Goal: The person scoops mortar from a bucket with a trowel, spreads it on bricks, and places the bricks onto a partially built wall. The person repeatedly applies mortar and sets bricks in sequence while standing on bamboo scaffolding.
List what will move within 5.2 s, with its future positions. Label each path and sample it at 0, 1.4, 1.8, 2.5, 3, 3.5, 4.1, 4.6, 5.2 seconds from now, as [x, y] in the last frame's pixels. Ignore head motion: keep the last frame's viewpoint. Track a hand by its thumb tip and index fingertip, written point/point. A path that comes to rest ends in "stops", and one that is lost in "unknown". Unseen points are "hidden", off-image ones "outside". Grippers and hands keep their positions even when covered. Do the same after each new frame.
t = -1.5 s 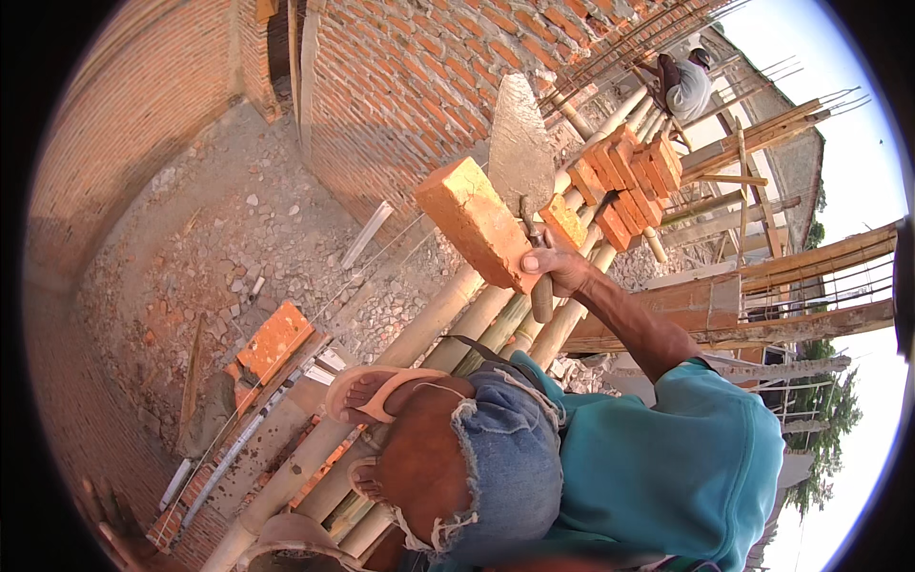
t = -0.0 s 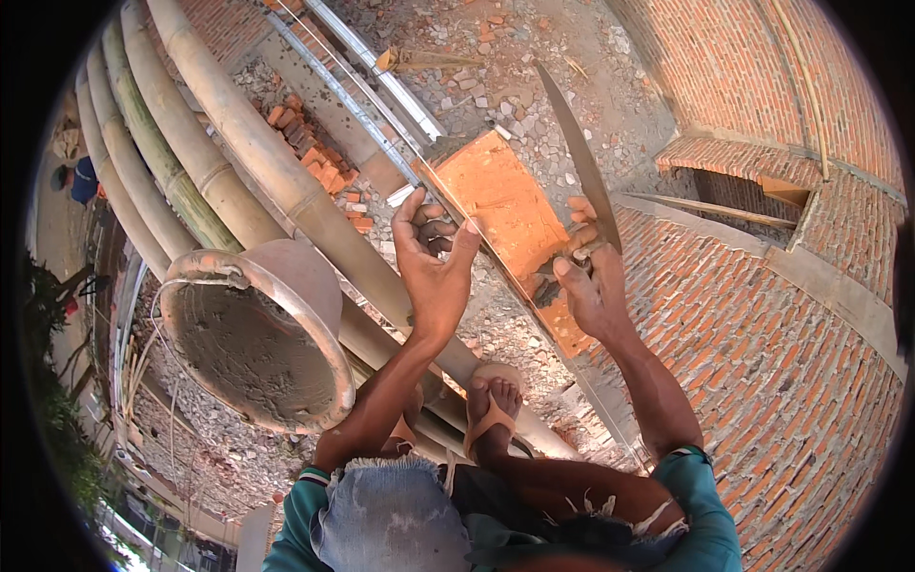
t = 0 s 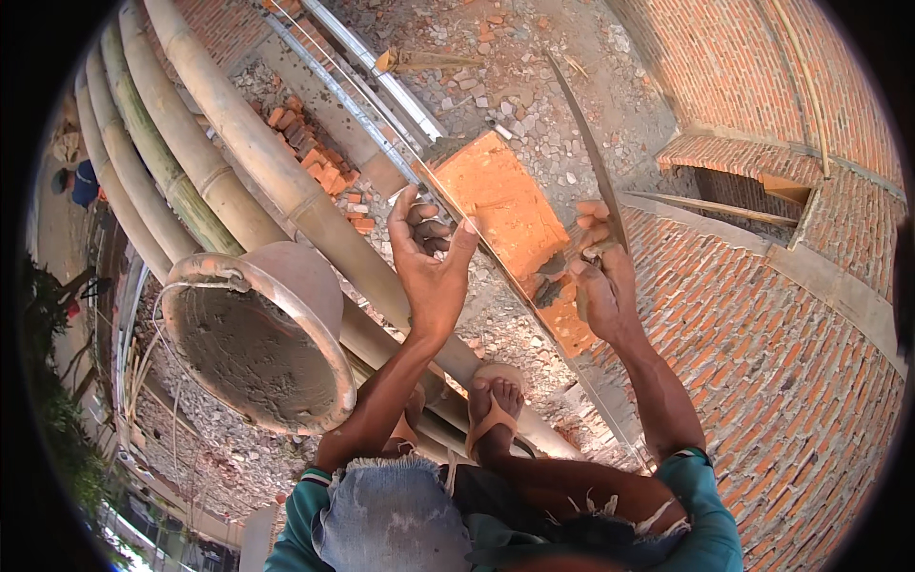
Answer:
steel trowel: [595, 164] [540, 214] [537, 215] [599, 183] [591, 253] [601, 235] [597, 243] [604, 243] [610, 245]
left hand: [476, 219]/[423, 188] [488, 223]/[458, 208] [481, 221]/[456, 210] [491, 251]/[459, 195] [497, 245]/[466, 183] [470, 288]/[480, 267] [511, 286]/[520, 268] [524, 303]/[518, 274] [511, 283]/[523, 261]
right hand: [558, 257]/[576, 216] [577, 300]/[588, 262] [576, 297]/[583, 258] [621, 245]/[620, 253] [615, 308]/[617, 313] [651, 254]/[659, 242] [652, 251]/[652, 239] [659, 252]/[657, 242] [665, 251]/[663, 246]

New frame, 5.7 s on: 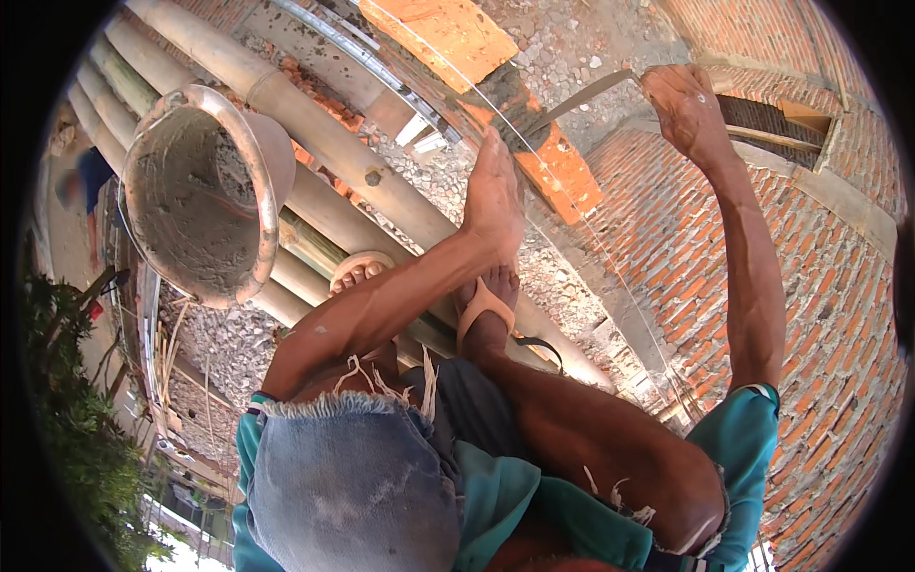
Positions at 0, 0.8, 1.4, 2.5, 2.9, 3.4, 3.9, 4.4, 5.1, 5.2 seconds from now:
steel trowel: [589, 93] [633, 101] [658, 113] [695, 93] [440, 118] [413, 94] [431, 104] [407, 165] [451, 157] [449, 157]
left hand: [488, 131]/[503, 133] [519, 178]/[499, 159] [534, 230]/[543, 171] [488, 200]/[488, 170] [346, 146]/[347, 120] [357, 150]/[358, 127] [362, 147]/[362, 126] [352, 182]/[357, 157] [274, 342]/[278, 317] [194, 306]/[191, 254]
right hand: [664, 97]/[653, 86] [687, 122]/[686, 104] [706, 145]/[714, 137] [674, 232]/[671, 217] [468, 189]/[472, 204] [441, 141]/[450, 156] [461, 160]/[471, 168] [465, 255]/[480, 226] [449, 207]/[468, 187] [450, 197]/[468, 180]

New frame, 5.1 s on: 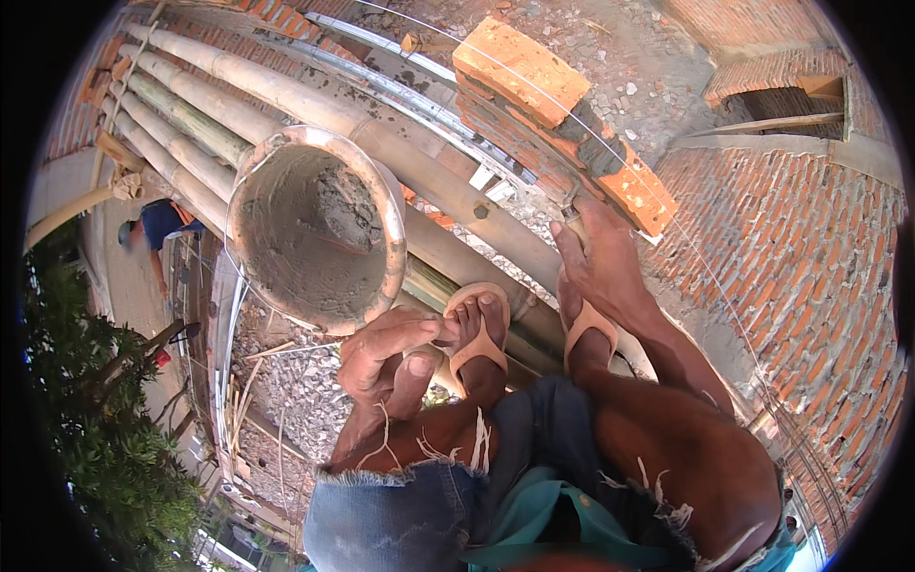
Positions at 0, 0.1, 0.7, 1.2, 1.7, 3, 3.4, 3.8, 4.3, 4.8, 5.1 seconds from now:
steel trowel: [550, 186] [545, 188] [539, 157] [592, 197] [549, 182] [608, 219] [611, 223] [648, 252] [640, 253] [637, 269] [628, 263]
orange clay brick: [520, 73] [520, 73] [520, 78] [519, 77] [530, 79] [525, 81] [540, 102] [536, 94] [529, 85] [522, 74] [522, 74]
left hand: [422, 345]/[428, 321] [369, 288]/[369, 239] [530, 60]/[552, 43] [523, 68]/[543, 57] [526, 57]/[546, 52] [519, 54]/[537, 46] [531, 51]/[545, 48] [535, 50]/[544, 45] [534, 47]/[533, 44] outside [177, 85]/[183, 71]
right hand: [556, 230]/[568, 211] [552, 223]/[564, 208] [551, 225]/[561, 211] [599, 270]/[611, 250] [546, 211]/[559, 196] [601, 242]/[611, 240] [611, 259]/[621, 251] [651, 301]/[660, 292] [639, 293]/[650, 276] [650, 344]/[660, 329] [649, 344]/[660, 321]

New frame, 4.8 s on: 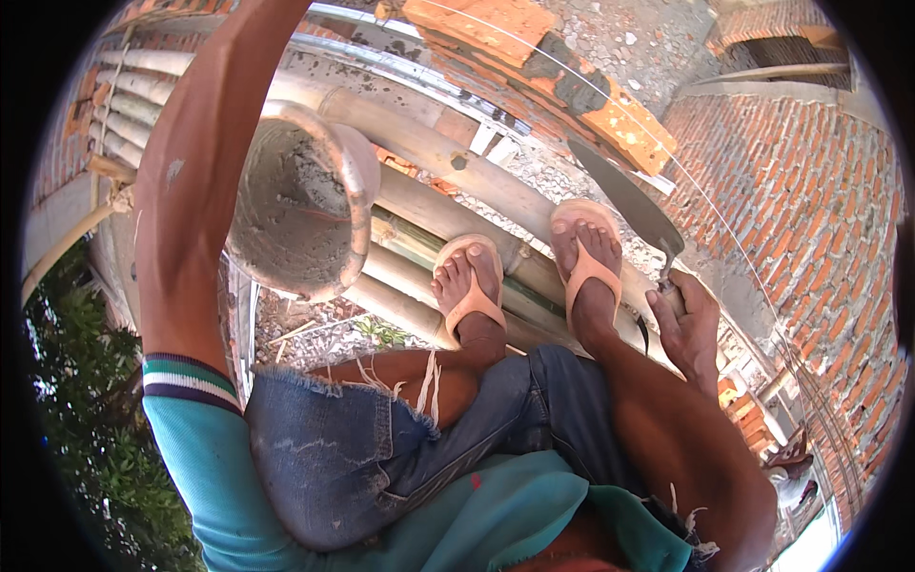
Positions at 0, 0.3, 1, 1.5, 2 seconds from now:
steel trowel: [636, 212] [624, 205] [383, 143] [396, 182] [399, 151]
plastic mortar bucket: [300, 200] [300, 200] [362, 186] [349, 176] [353, 175]
left hand: outside [143, 99]/[150, 84] [243, 192]/[268, 170] [230, 159]/[266, 147] [242, 159]/[279, 151]
right hand: [655, 294]/[666, 278] [653, 293]/[664, 268] [489, 206]/[461, 164] [501, 200]/[465, 161] [512, 186]/[478, 152]

